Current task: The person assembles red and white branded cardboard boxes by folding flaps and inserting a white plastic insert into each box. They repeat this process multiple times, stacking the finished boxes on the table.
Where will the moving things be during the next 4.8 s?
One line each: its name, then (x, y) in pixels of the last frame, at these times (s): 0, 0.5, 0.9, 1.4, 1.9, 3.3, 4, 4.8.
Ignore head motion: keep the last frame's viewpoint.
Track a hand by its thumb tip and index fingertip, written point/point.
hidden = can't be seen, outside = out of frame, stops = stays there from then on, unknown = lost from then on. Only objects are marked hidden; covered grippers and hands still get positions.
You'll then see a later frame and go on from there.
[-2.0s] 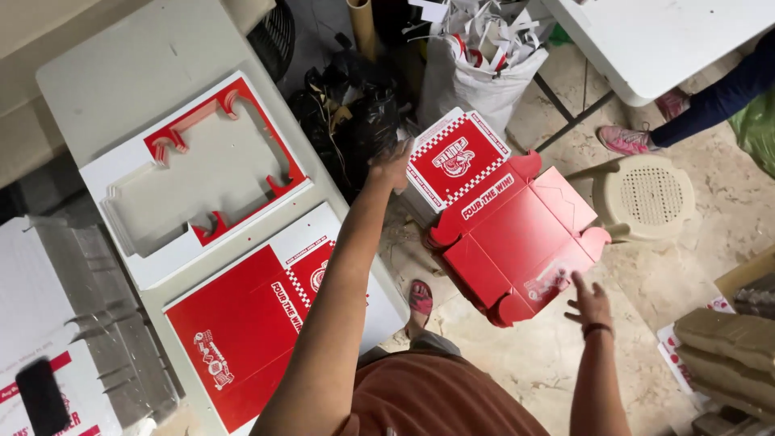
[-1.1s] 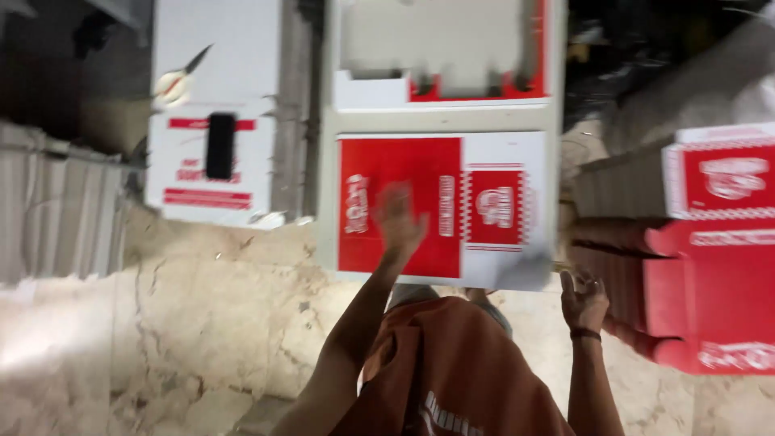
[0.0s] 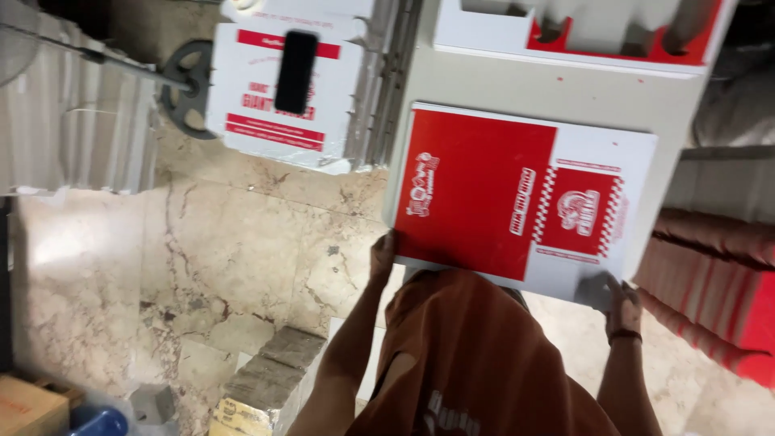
red and white printed die-cut box sheets: (521, 201) (540, 198) (616, 169) (599, 164) (519, 195) (531, 185) (520, 187) (541, 203)
left hand: (392, 230)/(397, 235) (386, 223)/(380, 204) (367, 89)/(374, 99) (333, 88)/(337, 85) (395, 235)/(388, 223) (574, 218)/(606, 193) (538, 229)/(575, 215) (553, 234)/(578, 226)
right hand: (599, 285)/(605, 272) (649, 277)/(646, 262) outside outside (601, 283)/(603, 277) (611, 155)/(627, 180) (696, 256)/(682, 260) (543, 262)/(548, 256)

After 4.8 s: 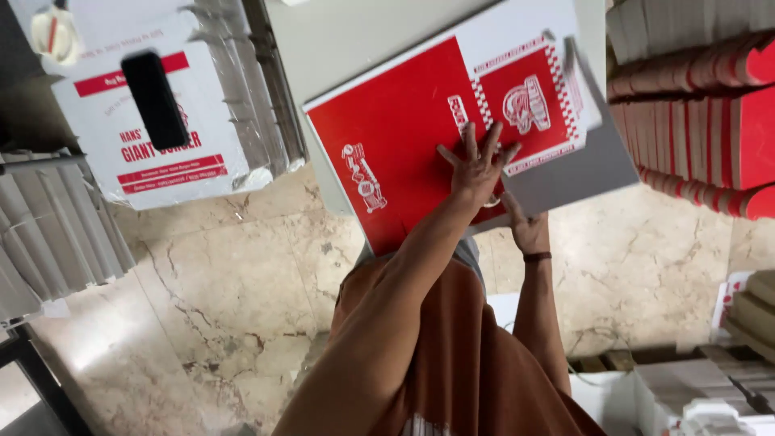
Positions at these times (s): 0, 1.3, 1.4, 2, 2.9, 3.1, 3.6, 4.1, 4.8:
red and white printed die-cut box sheets: (463, 133) (466, 116) (465, 117) (490, 119) (491, 112) (487, 101) (449, 172) (433, 137) (436, 136)
left hand: (504, 153)/(523, 135) (406, 211)/(424, 168) (402, 220)/(419, 173) (430, 212)/(452, 164) (410, 163)/(420, 121) (377, 125)/(350, 91) (418, 269)/(417, 273) (553, 251)/(555, 243) (526, 191)/(535, 131)
right hand: (503, 187)/(507, 177) (482, 190)/(474, 200) (429, 207)/(433, 218) (453, 212)/(463, 213) (432, 237)/(432, 230) (452, 228)/(451, 223) (524, 199)/(540, 204) (605, 204)/(578, 199) (541, 179)/(522, 193)

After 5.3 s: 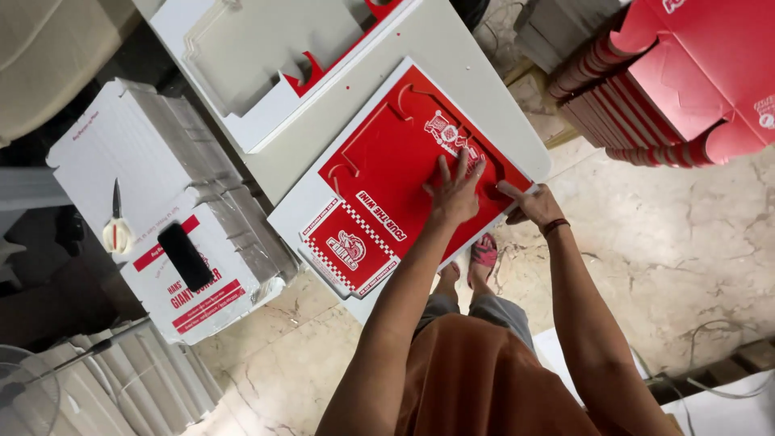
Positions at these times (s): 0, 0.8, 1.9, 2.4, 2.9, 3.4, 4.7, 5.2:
red and white printed die-cut box sheets: (402, 194) (390, 190) (405, 179) (402, 179) (398, 173) (391, 182) (403, 180) (403, 180)
bunch of red and white cardboard offcut frames: hidden hidden hidden hidden hidden hidden (350, 169) (278, 79)
left hand: (480, 199)/(480, 159) (489, 199)/(480, 168) (421, 249)/(412, 197) (415, 239)/(420, 199) (430, 219)/(390, 176) (403, 288)/(381, 233) (307, 292)/(292, 260) (152, 242)/(156, 213)
right hand: (494, 180)/(504, 204) (486, 205)/(501, 219) (403, 250)/(417, 278) (406, 234)/(431, 258) (408, 228)/(422, 246) (406, 228)/(417, 244) (459, 100)/(440, 86) outside

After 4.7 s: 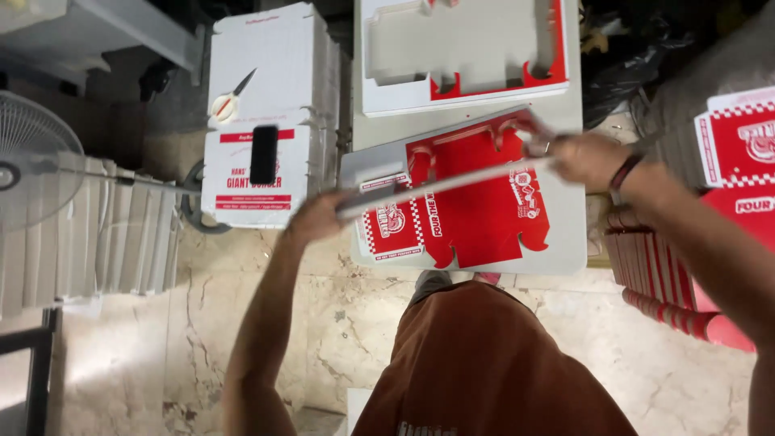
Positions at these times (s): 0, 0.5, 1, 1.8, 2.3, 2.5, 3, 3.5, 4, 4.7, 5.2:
red and white printed die-cut box sheets: (460, 206) (460, 206) (460, 206) (460, 206) (460, 206) (460, 206) (460, 206) (451, 211) (469, 216) outside (766, 233)
bunch of red and white cardboard offcut frames: (446, 163) (464, 71) (469, 111) (457, 12) (458, 3) (460, 14) (455, 5) hidden hidden hidden hidden
thick stack of red and white cardboard offcut frames: (465, 44) (465, 44) (465, 44) (465, 44) (465, 44) (465, 31) (461, 16) stops
left hand: (355, 227)/(357, 199) (325, 113)/(325, 99) (353, 82)/(347, 76) (397, 104)/(399, 67) (397, 80)/(387, 40) (371, 64)/(352, 38) (363, 48)/(332, 47) (359, 220)/(346, 208) (368, 197)/(367, 182) outside (684, 122)/(739, 90)
right hand: (549, 169)/(541, 152) (604, 38)/(608, 8) (615, 41)/(590, 30) (534, 103)/(532, 51) (552, 87)/(554, 58) (562, 45)/(586, 45) (560, 39)/(592, 30) (518, 186)/(531, 183) (561, 218)/(562, 233) outside outside

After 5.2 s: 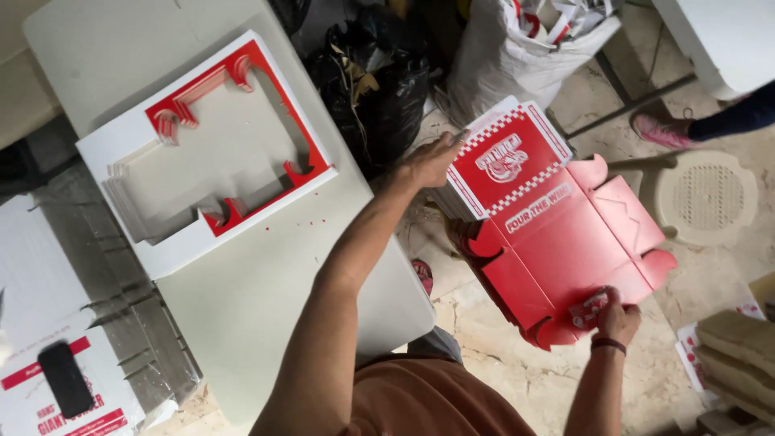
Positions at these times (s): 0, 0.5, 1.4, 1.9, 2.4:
red and white printed die-cut box sheets: (555, 225) (542, 192) stops
thick stack of red and white cardboard offcut frames: (206, 155) (206, 155) (231, 150) (225, 141) (229, 152)
left hand: (447, 173)/(471, 133) (292, 194)/(264, 170) (124, 187)/(101, 166) (127, 175)/(105, 165) (206, 261)/(203, 222)
right hand: (612, 285)/(613, 301) (444, 183)/(458, 166) (267, 57)/(262, 32) (298, 88)/(284, 52) (343, 185)/(340, 173)

